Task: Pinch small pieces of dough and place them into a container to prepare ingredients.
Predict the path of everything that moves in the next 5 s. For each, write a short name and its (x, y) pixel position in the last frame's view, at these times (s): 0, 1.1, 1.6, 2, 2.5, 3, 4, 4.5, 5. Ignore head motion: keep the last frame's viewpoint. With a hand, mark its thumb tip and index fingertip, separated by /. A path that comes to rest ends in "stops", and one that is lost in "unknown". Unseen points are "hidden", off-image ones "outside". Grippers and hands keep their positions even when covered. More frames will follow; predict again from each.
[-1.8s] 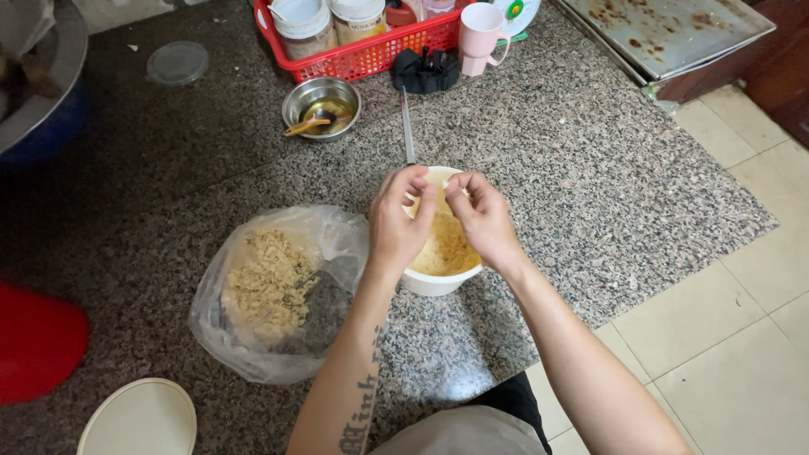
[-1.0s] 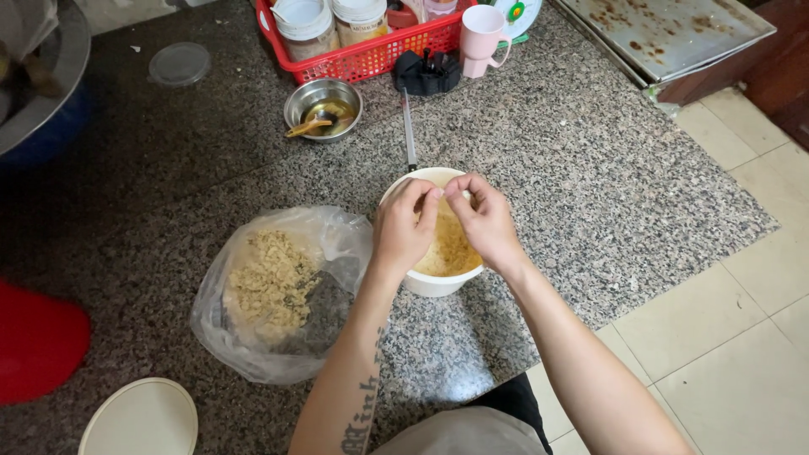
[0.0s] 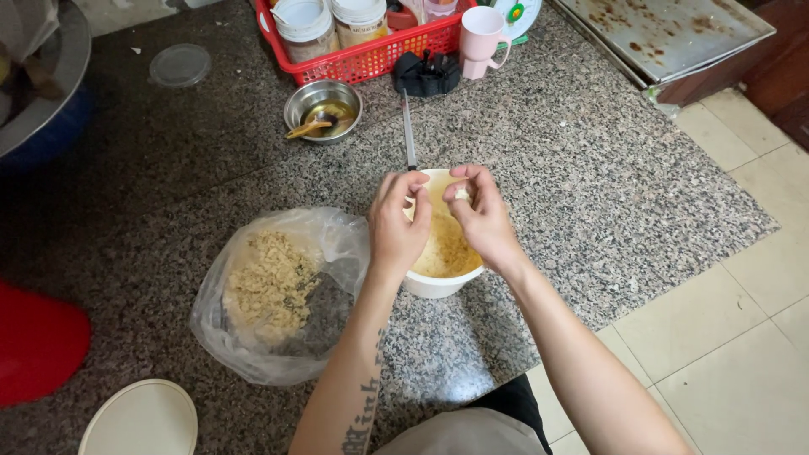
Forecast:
small pale piece of dough: (460, 195) (463, 192) (443, 188) (440, 192) (441, 192) (458, 191) (465, 195) (452, 195) (444, 195)
left hand: (422, 190)/(425, 181) (419, 183)/(422, 184) (435, 195)/(434, 195) (434, 200)/(431, 205) (433, 198)/(432, 200) (430, 201)/(426, 203) (426, 192)/(422, 196) (428, 189)/(430, 190) (429, 191)/(430, 191)
right hand: (455, 201)/(455, 171) (448, 193)/(447, 186) (446, 192)/(443, 192) (442, 192)/(440, 196) (441, 192)/(442, 196) (454, 185)/(448, 191) (446, 199)/(451, 184) (454, 198)/(443, 175) (456, 195)/(440, 175)

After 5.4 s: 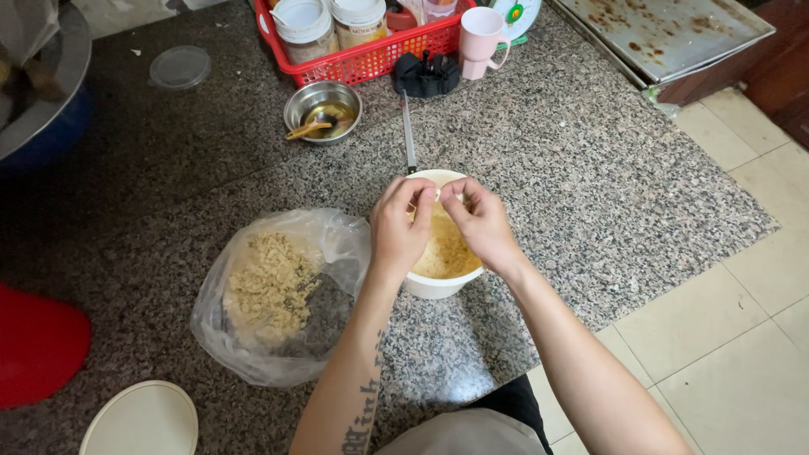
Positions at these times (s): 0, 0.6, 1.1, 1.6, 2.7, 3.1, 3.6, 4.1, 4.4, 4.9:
right hand: (443, 195)/(438, 195) (441, 195)/(438, 195) (451, 184)/(447, 188) (452, 183)/(448, 190) (451, 190)/(445, 193) (457, 198)/(452, 169) (459, 189)/(453, 166) (450, 189)/(437, 190) (447, 189)/(442, 193) (454, 183)/(447, 190)

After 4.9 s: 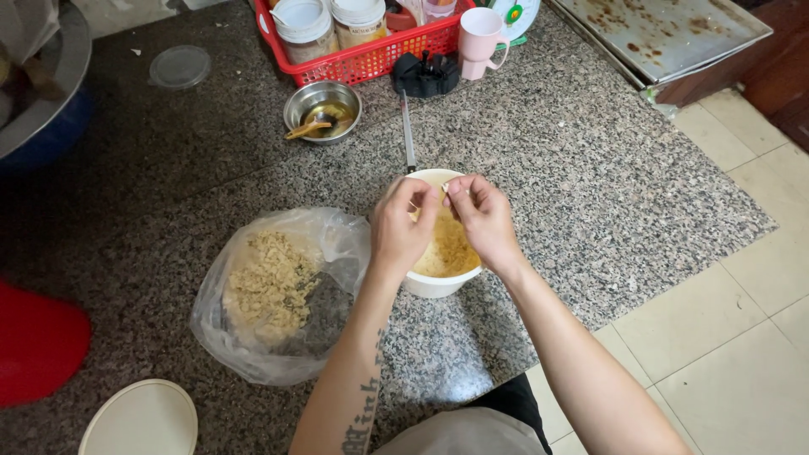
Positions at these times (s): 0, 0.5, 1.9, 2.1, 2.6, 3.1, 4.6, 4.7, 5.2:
right hand: (454, 184)/(447, 191) (460, 179)/(451, 187) (451, 188)/(444, 195) (445, 195)/(438, 200) (443, 198)/(439, 198) (455, 187)/(449, 195) (455, 192)/(440, 184) (447, 190)/(438, 195) (448, 190)/(441, 197)

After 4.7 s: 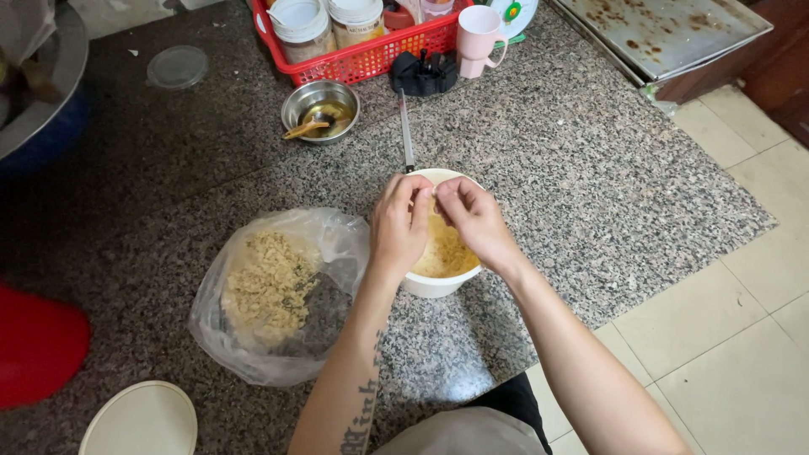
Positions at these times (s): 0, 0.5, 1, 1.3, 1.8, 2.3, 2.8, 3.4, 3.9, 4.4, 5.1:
small pale piece of dough: (434, 192) (439, 190) (439, 193) (437, 190) (445, 186) (454, 195) (446, 194) (442, 190) (438, 192) (452, 189) (436, 192)
left hand: (426, 190)/(428, 190) (433, 196)/(429, 198) (425, 192)/(424, 194) (421, 190)/(423, 192) (410, 187)/(412, 190) (426, 191)/(426, 189) (424, 190)/(425, 192) (419, 189)/(421, 191) (428, 190)/(425, 189) (411, 183)/(411, 185) (430, 195)/(429, 199)
right hand: (445, 189)/(436, 194) (445, 189)/(439, 197) (446, 194)/(440, 193) (443, 193)/(440, 190) (451, 184)/(445, 187) (440, 202)/(437, 191) (452, 195)/(439, 171) (455, 189)/(439, 180) (447, 191)/(442, 191) (458, 183)/(452, 188) (440, 191)/(435, 203)

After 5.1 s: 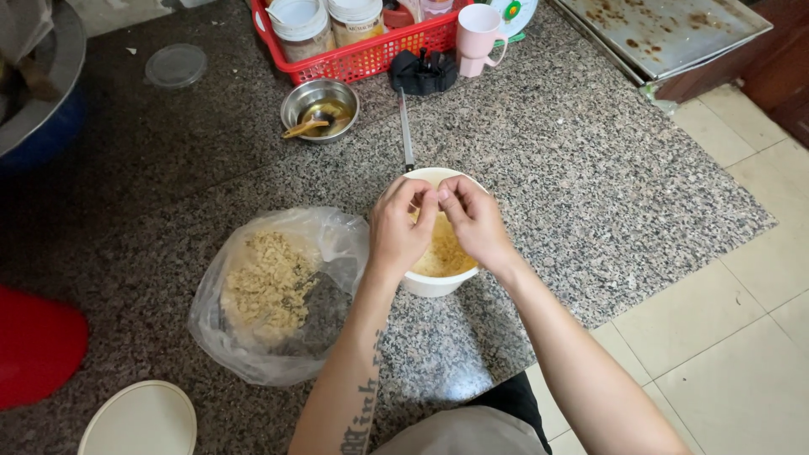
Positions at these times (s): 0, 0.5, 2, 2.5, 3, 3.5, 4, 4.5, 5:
small pale piece of dough: (437, 191) (445, 185) (456, 210) (444, 196) (444, 182) (454, 178) (457, 181) (455, 179) (458, 189)
left hand: (431, 194)/(430, 198) (412, 185)/(415, 188) (452, 218)/(451, 207) (438, 198)/(446, 187) (439, 183)/(440, 181) (428, 178)/(427, 180) (455, 186)/(454, 181) (449, 185)/(449, 182) (454, 193)/(454, 194)
right hand: (442, 190)/(437, 202) (462, 178)/(453, 190) (479, 164)/(443, 180) (447, 192)/(441, 200) (457, 180)/(447, 183) (459, 176)/(453, 184) (457, 179)/(452, 188) (459, 182)/(458, 183) (461, 194)/(458, 196)

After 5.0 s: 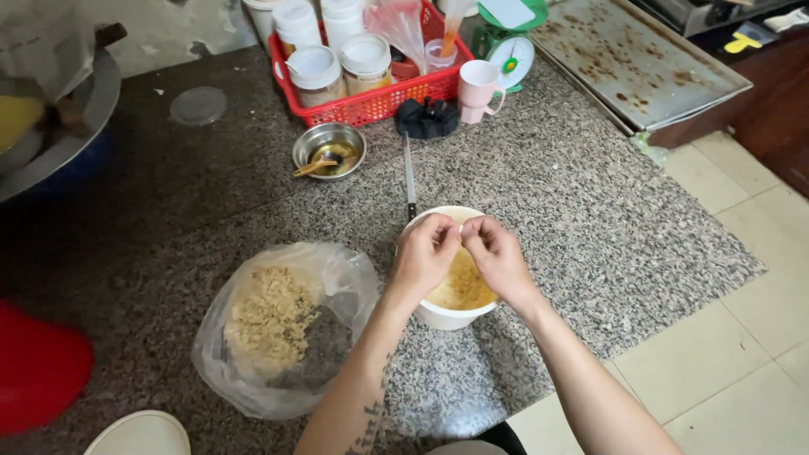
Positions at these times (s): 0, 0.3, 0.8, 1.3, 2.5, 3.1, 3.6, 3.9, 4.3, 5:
right hand: (464, 234)/(461, 235) (473, 226)/(468, 230) (478, 222)/(474, 226) (465, 237)/(463, 239) (463, 234)/(459, 238) (469, 239)/(465, 210) (460, 233)/(458, 234) (465, 229)/(461, 235) (470, 225)/(465, 229) (461, 233)/(460, 231)

